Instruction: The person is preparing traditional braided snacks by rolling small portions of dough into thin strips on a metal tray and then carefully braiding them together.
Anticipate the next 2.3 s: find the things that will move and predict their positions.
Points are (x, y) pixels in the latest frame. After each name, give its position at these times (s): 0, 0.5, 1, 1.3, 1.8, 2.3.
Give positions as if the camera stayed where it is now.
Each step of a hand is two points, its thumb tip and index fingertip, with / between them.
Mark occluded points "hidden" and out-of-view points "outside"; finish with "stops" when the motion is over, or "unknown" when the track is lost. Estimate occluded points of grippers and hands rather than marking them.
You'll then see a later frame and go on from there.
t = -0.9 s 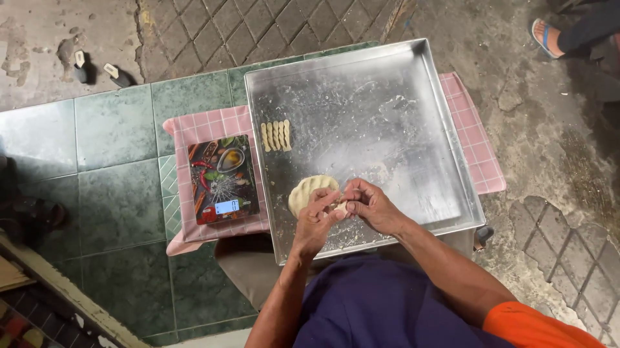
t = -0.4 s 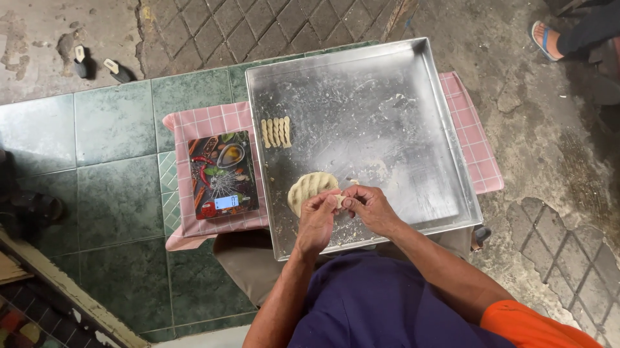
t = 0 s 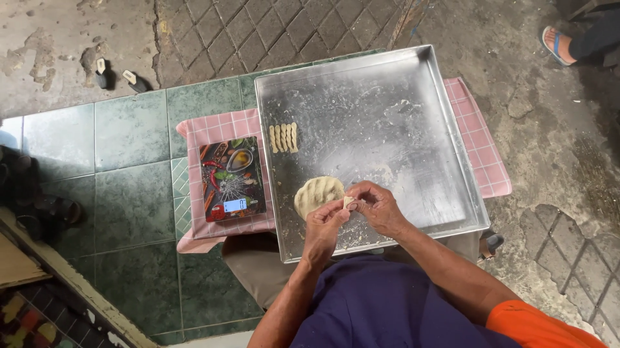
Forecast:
left hand: (350, 209)/(349, 205) (348, 202)/(346, 198) (349, 204)/(348, 206) (344, 197)/(344, 190) (348, 197)/(348, 188) (348, 196)/(350, 195)
right hand: (347, 205)/(349, 195) (346, 204)/(346, 200) (351, 208)/(356, 197) (346, 201)/(345, 194) (352, 193)/(350, 191) (353, 200)/(351, 185)

